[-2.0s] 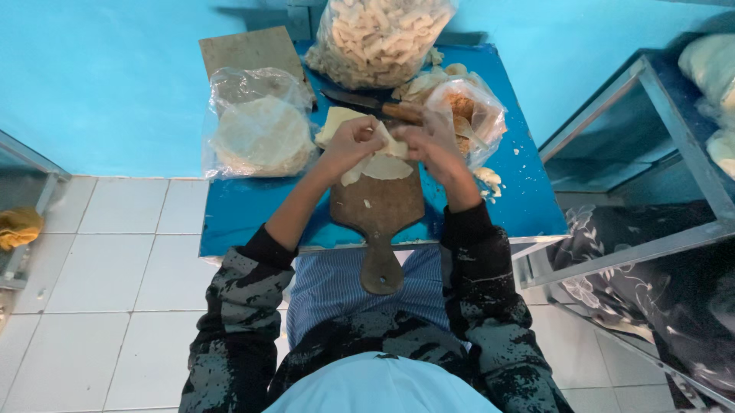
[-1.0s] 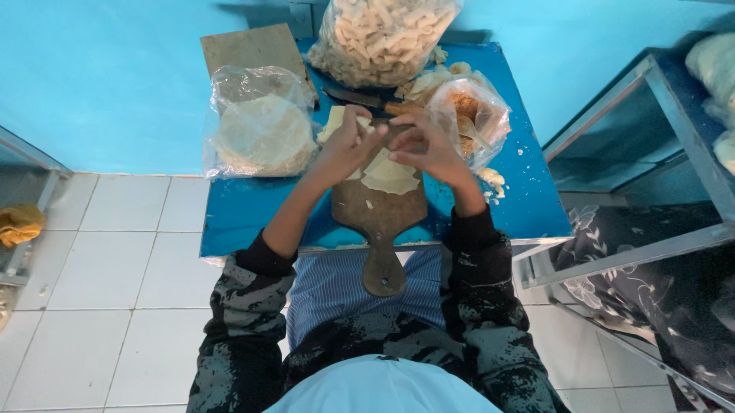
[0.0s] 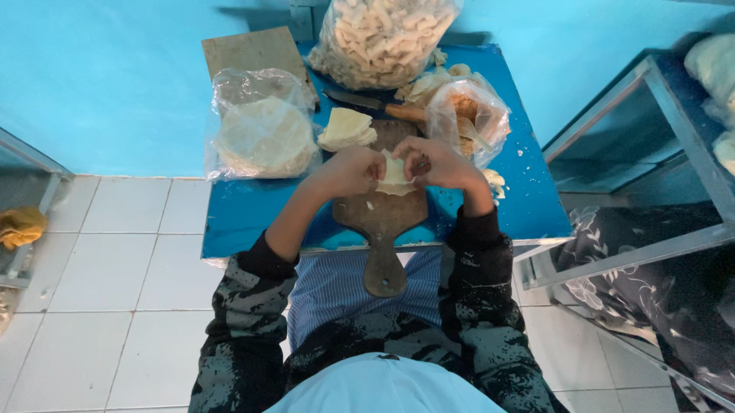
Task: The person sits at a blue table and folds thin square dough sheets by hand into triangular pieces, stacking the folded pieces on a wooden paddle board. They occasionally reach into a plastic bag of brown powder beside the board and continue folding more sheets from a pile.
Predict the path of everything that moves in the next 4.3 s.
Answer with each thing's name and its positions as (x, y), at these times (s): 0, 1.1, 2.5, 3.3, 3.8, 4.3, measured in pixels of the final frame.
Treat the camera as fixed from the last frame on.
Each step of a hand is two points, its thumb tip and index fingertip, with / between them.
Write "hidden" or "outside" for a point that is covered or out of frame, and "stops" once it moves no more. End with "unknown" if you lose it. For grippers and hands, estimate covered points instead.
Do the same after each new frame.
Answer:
thin pale dough sheet: hidden hidden hidden hidden (353, 121) (318, 95)
thin pale dough sheet: hidden (357, 121) (390, 185) (391, 201) stops
left hand: (372, 187)/(375, 178) (355, 127)/(350, 125) (365, 197)/(373, 190) (358, 132)/(352, 123) (345, 110)/(342, 110) (304, 75)/(309, 80)
right hand: (414, 185)/(395, 159) (396, 161)/(394, 140) (413, 193)/(409, 171) (430, 216)/(431, 180) stops

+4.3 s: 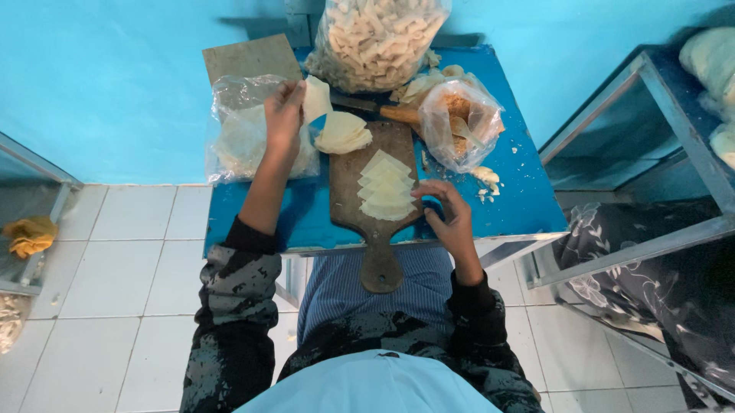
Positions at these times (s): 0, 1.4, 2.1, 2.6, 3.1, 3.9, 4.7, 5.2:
thin pale dough sheet: (316, 100) (409, 210) (386, 199) (399, 228) (369, 240) (379, 230) (385, 216) (389, 215)
thin pale dough sheet: hidden hidden hidden hidden (397, 219) (385, 208) stops
left hand: (302, 81)/(307, 85) (400, 223)/(399, 215) (339, 190)/(349, 191) (400, 240)/(391, 211) (388, 216)/(384, 219) (371, 212)/(371, 180) (371, 217)/(369, 190) (372, 220)/(369, 197)
right hand: (427, 214)/(425, 184) (408, 229)/(442, 184) (433, 215)/(448, 182) (430, 220)/(445, 188) (403, 219)/(409, 182) (393, 217)/(397, 188) (402, 217)/(413, 182) (412, 219)/(412, 194)

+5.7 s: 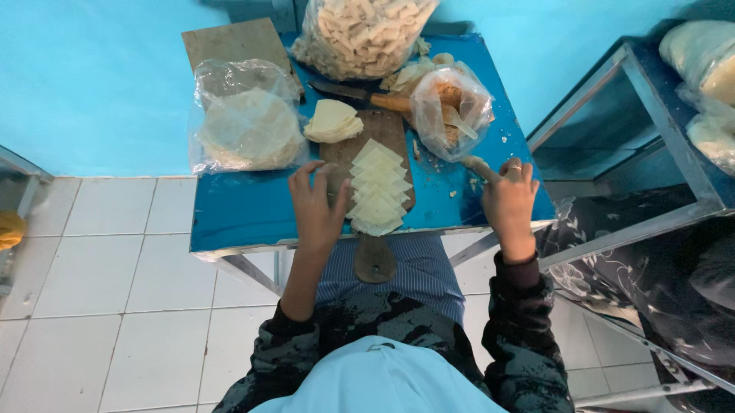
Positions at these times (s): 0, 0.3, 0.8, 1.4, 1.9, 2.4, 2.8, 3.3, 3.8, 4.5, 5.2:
left hand: (347, 184)/(332, 166) (352, 186)/(337, 170) (368, 210)/(356, 170) stops
right hand: (493, 186)/(476, 165) (496, 179)/(486, 170) (406, 212)/(380, 197) (409, 204)/(386, 187) (406, 204)/(380, 190) (409, 193)/(386, 173) (411, 182)/(389, 162) (409, 177)/(389, 161) (405, 165)/(384, 142) (402, 149)/(381, 135) (411, 171)/(389, 154)

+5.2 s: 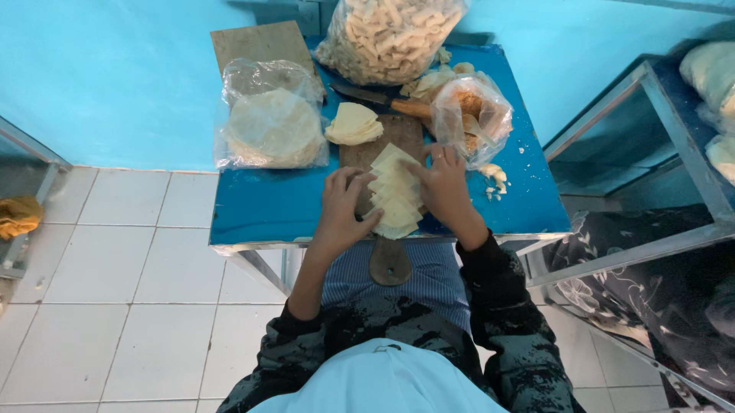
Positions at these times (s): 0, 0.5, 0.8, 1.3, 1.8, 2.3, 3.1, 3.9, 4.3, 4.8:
small white plastic spoon: (473, 126) (473, 126) (472, 129) (481, 132) (485, 131) (455, 180) (407, 219) (411, 214) (488, 136) (472, 133)
left hand: (379, 212)/(372, 176) (378, 213)/(371, 177) (378, 213)/(371, 176) (376, 209)/(365, 187) (380, 233)/(362, 230) (377, 226)/(363, 218) (373, 221)/(361, 201) (375, 222)/(363, 198) (383, 226)/(379, 203) (387, 226)/(392, 209)
right hand: (425, 178)/(404, 159) (485, 142)/(504, 119) (481, 134)/(488, 111) (504, 133)/(522, 109) (513, 134)/(534, 110) (487, 183)/(500, 164) (439, 231)/(452, 212) (448, 228)/(456, 222) (501, 157)/(523, 126) (411, 235)/(425, 205)

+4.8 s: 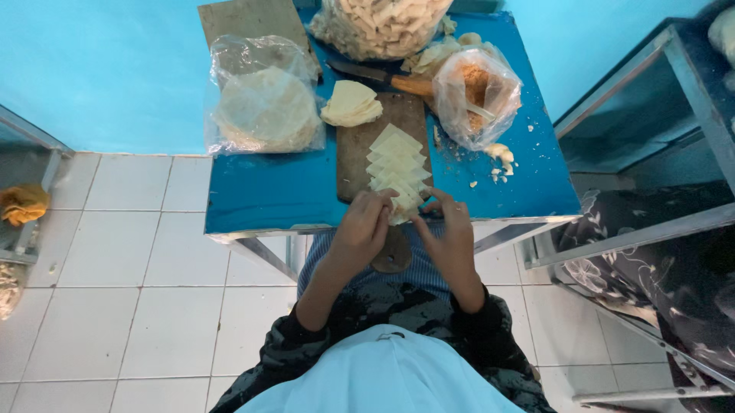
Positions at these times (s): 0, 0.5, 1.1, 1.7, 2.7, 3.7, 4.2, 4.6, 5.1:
thin pale dough sheet: (402, 210) (400, 209) (399, 208) (396, 203) (395, 203) (391, 193) (388, 180) (396, 184) hidden
left hand: (388, 210)/(394, 193) (391, 216)/(394, 197) (390, 217)/(391, 191) (388, 208)/(389, 194) (388, 202)/(389, 196) (386, 198)/(385, 186) (382, 182)/(381, 167) (400, 193)/(386, 159) (382, 181)/(369, 158)
right hand: (414, 219)/(429, 188) (405, 210)/(428, 183) (409, 223)/(415, 194) (402, 204)/(413, 166) (405, 201)/(395, 161) (396, 197)/(395, 166) (394, 186)/(399, 154) (408, 186)/(417, 149) unknown

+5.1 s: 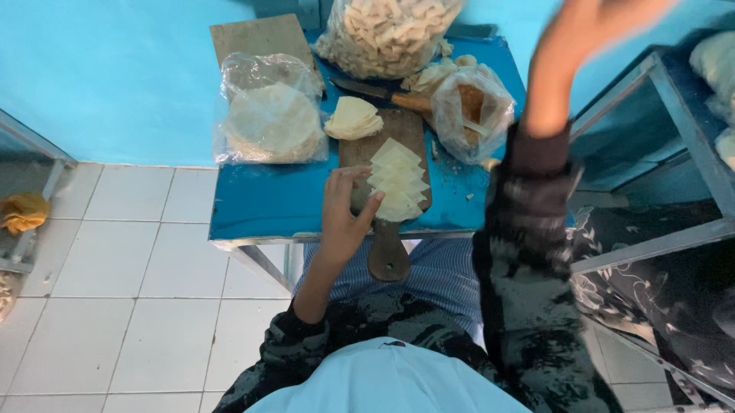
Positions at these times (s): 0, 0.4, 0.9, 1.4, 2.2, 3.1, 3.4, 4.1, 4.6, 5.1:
small white plastic spoon: (474, 127) (474, 127) (473, 129) (473, 112) (496, 126) (412, 198) (411, 199) (470, 160) (476, 120) (476, 120)
left hand: (382, 193)/(369, 170) (383, 200)/(368, 179) (377, 206)/(369, 200) (382, 205)/(375, 199) (379, 210)/(373, 195) (376, 203)/(371, 189) (376, 201)/(370, 188) (385, 204)/(379, 191) (385, 210)/(385, 195) (388, 212)/(387, 205)

